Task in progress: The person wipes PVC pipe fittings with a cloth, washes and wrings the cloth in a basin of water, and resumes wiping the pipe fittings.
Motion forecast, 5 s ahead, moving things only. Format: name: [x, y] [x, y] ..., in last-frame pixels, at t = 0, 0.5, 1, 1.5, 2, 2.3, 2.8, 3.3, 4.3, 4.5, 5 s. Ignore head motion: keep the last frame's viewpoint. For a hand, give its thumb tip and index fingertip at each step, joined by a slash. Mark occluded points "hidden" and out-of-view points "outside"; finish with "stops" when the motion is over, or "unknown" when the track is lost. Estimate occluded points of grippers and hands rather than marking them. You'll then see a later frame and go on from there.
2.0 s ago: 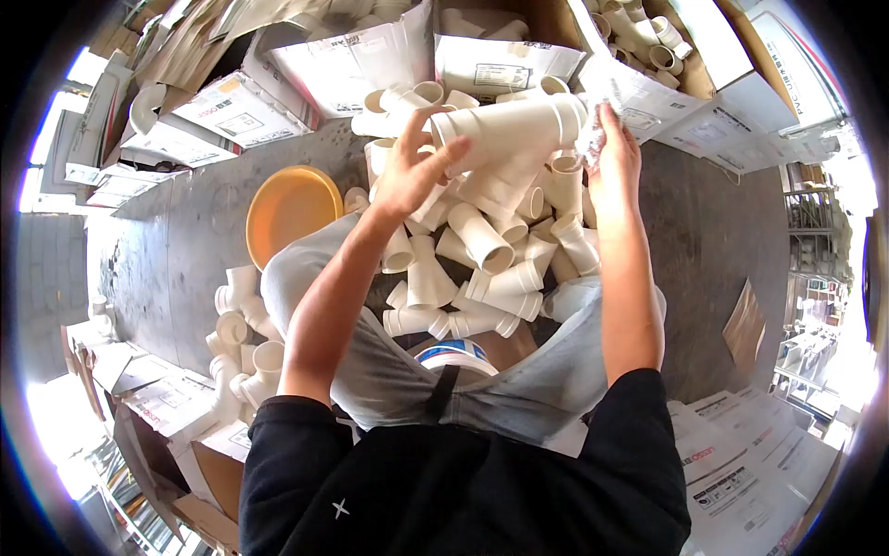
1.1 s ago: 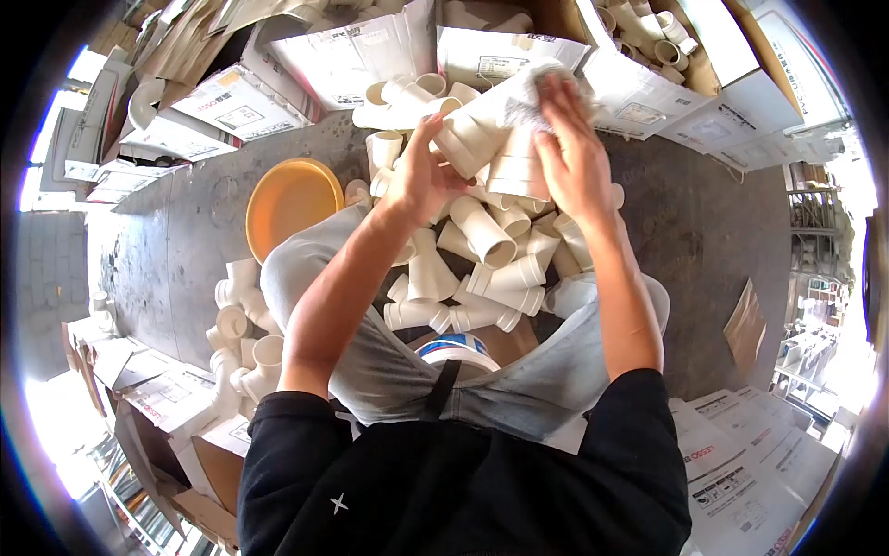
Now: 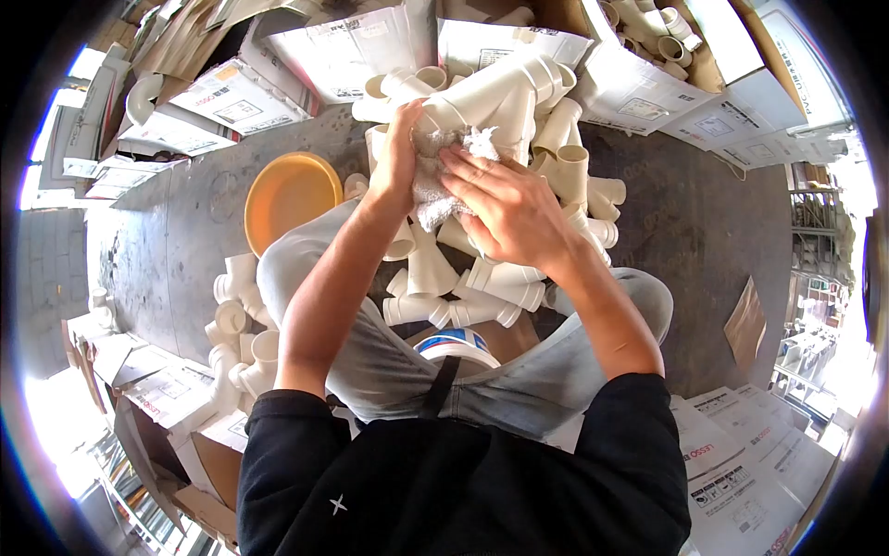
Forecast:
white Y-shaped PVC pipe fitting: [497, 106] [495, 108] [489, 108] [506, 127] [498, 104] [497, 105] [494, 118] [475, 108] [467, 100] [485, 127] [505, 122]
grey-white wiping cloth: [444, 174] [542, 102] [456, 180] [548, 92] [481, 163] [480, 181] [541, 81] [461, 173] [462, 129] [524, 101] [559, 92]
left hand: [413, 102]/[442, 103] [419, 98]/[441, 104] [435, 112]/[433, 110] [446, 119]/[455, 116] [426, 112]/[452, 111] [437, 116]/[442, 108] [423, 113]/[461, 116] [402, 124]/[445, 124] [386, 119]/[425, 116] [416, 120]/[463, 125] [466, 129]/[457, 117]
right hand: [470, 206]/[454, 173] [546, 120]/[543, 114] [469, 208]/[471, 193] [561, 114]/[563, 85] [483, 195]/[482, 172] [484, 207]/[482, 181] [541, 112]/[550, 79] [486, 197]/[456, 155] [485, 174]/[488, 116] [527, 130]/[541, 93] [568, 109]/[553, 103]

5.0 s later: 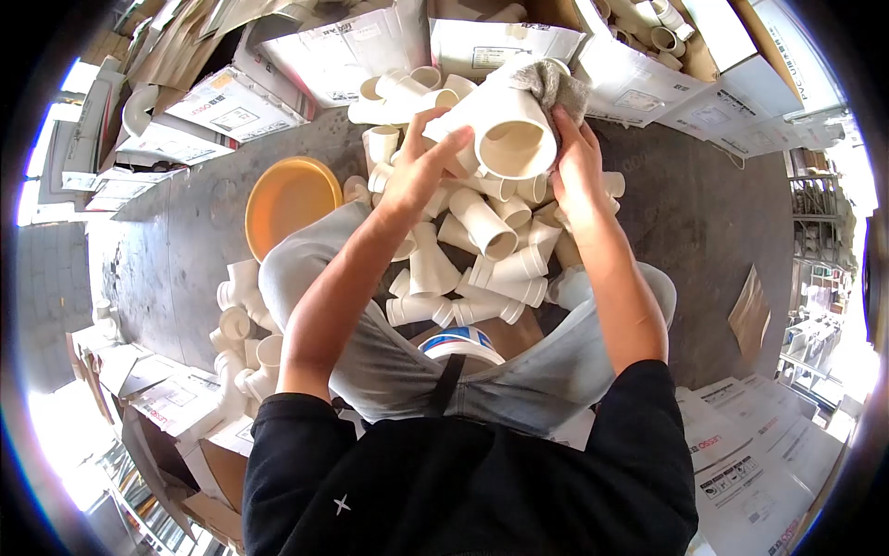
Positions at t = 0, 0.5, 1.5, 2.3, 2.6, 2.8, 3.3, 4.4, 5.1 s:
white Y-shaped PVC pipe fitting: [500, 118] [482, 112] [463, 97] [458, 72] [464, 74] [466, 84] [468, 85] [463, 97] [479, 95]
grey-white wiping cloth: [553, 86] [562, 82] [454, 159] [583, 109] [576, 110] [529, 103] [494, 161] [595, 123] [596, 124]
left hand: [460, 127]/[452, 116] [427, 120]/[480, 138] [420, 123]/[467, 121] [436, 111]/[412, 99] [440, 113]/[413, 101] [448, 118]/[418, 103] [439, 120]/[424, 105] [417, 102]/[457, 120] [431, 106]/[436, 110]
right hand: [562, 103]/[547, 97] [567, 99]/[585, 75] [466, 179]/[464, 144] [632, 102]/[593, 77] [583, 120]/[611, 92] [524, 136]/[512, 113] [492, 166]/[492, 113] [629, 127]/[606, 79] [630, 123]/[608, 79]

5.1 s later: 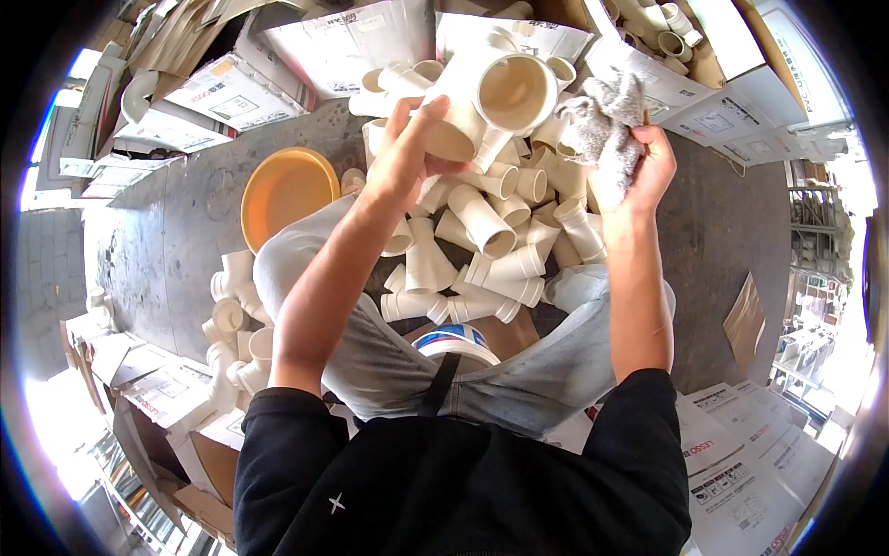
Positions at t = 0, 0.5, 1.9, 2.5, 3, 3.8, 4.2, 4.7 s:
white Y-shaped PVC pipe fitting: [486, 90] [466, 66] [473, 95] [486, 115] [486, 96] [487, 111] [497, 121] [507, 140]
grey-white wiping cloth: [604, 125] [560, 135] [535, 185] [567, 140] [602, 127] [614, 125] [615, 114] [570, 130]
left hand: [437, 99]/[441, 103] [445, 99]/[411, 83] [458, 149]/[444, 61] [450, 157]/[462, 75] [468, 159]/[435, 73] [462, 152]/[449, 77] [456, 152]/[460, 82] [453, 166]/[488, 104]
right hand: [639, 126]/[619, 81] [585, 123]/[573, 96] [527, 135]/[505, 138] [551, 143]/[560, 120] [627, 100]/[618, 91] [647, 107]/[632, 92] [606, 124]/[631, 103] [564, 137]/[583, 76]

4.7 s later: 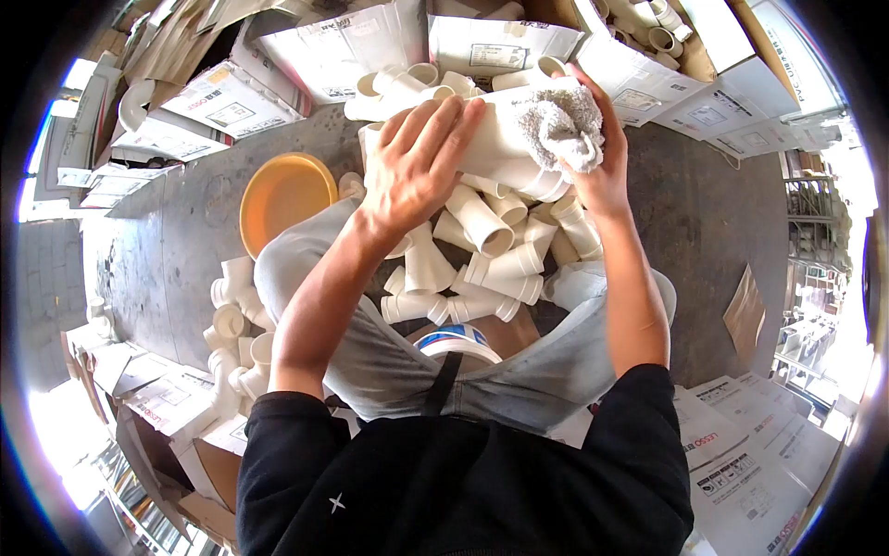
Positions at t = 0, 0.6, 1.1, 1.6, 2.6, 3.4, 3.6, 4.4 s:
white Y-shaped PVC pipe fitting: [500, 136] [492, 137] [473, 145] [471, 145] [495, 121] [500, 142] [500, 144] [474, 135]
grey-white wiping cloth: [561, 125] [568, 121] [542, 126] [549, 127] [594, 117] [636, 99] [583, 79] [504, 128]
left hand: [448, 165]/[481, 102] [450, 127]/[439, 72] [450, 114]/[454, 114] [394, 82]/[409, 96] [457, 127]/[430, 86] [398, 104]/[430, 89] [411, 107]/[441, 102] [400, 102]/[426, 99]
right hand: [555, 132]/[572, 72] [561, 112]/[570, 82] [531, 129]/[545, 84] [540, 129]/[555, 83] [583, 106]/[592, 86] [667, 100]/[655, 78] [579, 100]/[590, 81] [531, 140]/[513, 113]

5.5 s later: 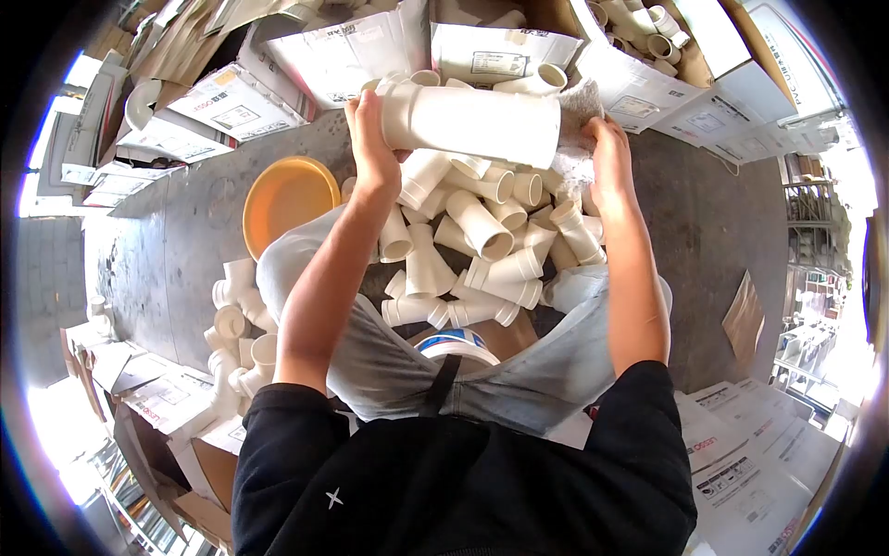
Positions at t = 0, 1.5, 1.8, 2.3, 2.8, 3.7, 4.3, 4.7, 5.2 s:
white Y-shaped PVC pipe fitting: [469, 122] [482, 137] [465, 124] [444, 123] [441, 115] [436, 128] [430, 129] [440, 128] [474, 120]
grey-white wiping cloth: [576, 128] [570, 147] [585, 138] [518, 121] [471, 187] [493, 157] [481, 179] [490, 177] [502, 145]
left hand: [363, 91]/[382, 93] [494, 172]/[482, 108] [478, 162]/[470, 108] [459, 150]/[470, 97] [449, 137]/[454, 93] [450, 152]/[457, 101] [451, 151]/[451, 113] [454, 142]/[457, 118] [458, 176]/[470, 90]
right hand: [588, 120]/[575, 120] [600, 107]/[566, 109] [613, 117]/[616, 94] [505, 171]/[493, 148] [471, 206]/[464, 163] [513, 165]/[501, 147] [486, 193]/[472, 155] [459, 195]/[473, 157] [509, 182]/[498, 170]

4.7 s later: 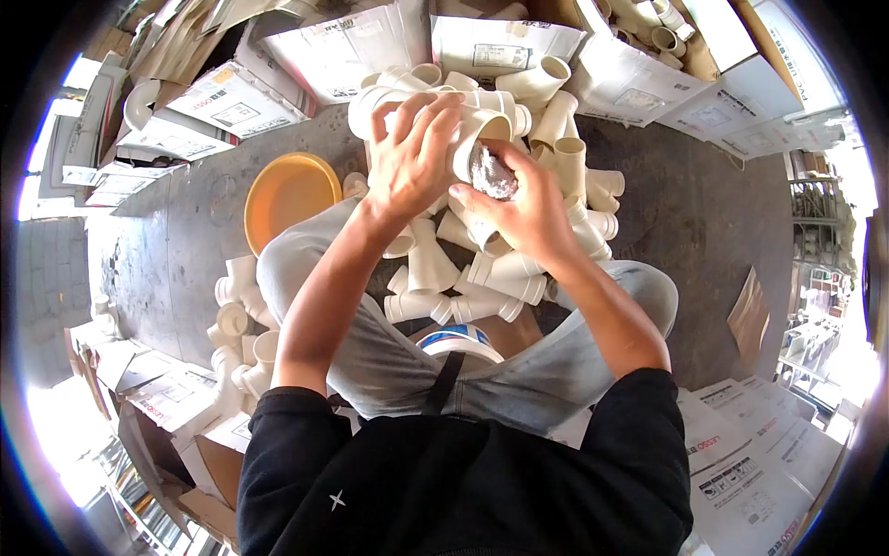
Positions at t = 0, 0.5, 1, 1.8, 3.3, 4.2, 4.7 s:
white Y-shaped PVC pipe fitting: [438, 122] [473, 113] [436, 137] [408, 208] [473, 99] [454, 138] [456, 110]
grey-white wiping cloth: [490, 172] [503, 139] [500, 143] [464, 201] [513, 157] [509, 133] [499, 165]
left hand: [453, 136]/[455, 112] [458, 172]/[468, 82] [423, 156]/[416, 78] [463, 125]/[443, 98] [459, 141]/[446, 84] [460, 171]/[463, 74] [455, 143]/[453, 93]
right hand: [458, 192]/[473, 151] [510, 178]/[498, 165] [505, 184]/[492, 178] [444, 217]/[453, 212] [507, 166]/[504, 137] [507, 174]/[505, 174] [460, 179]/[476, 154]

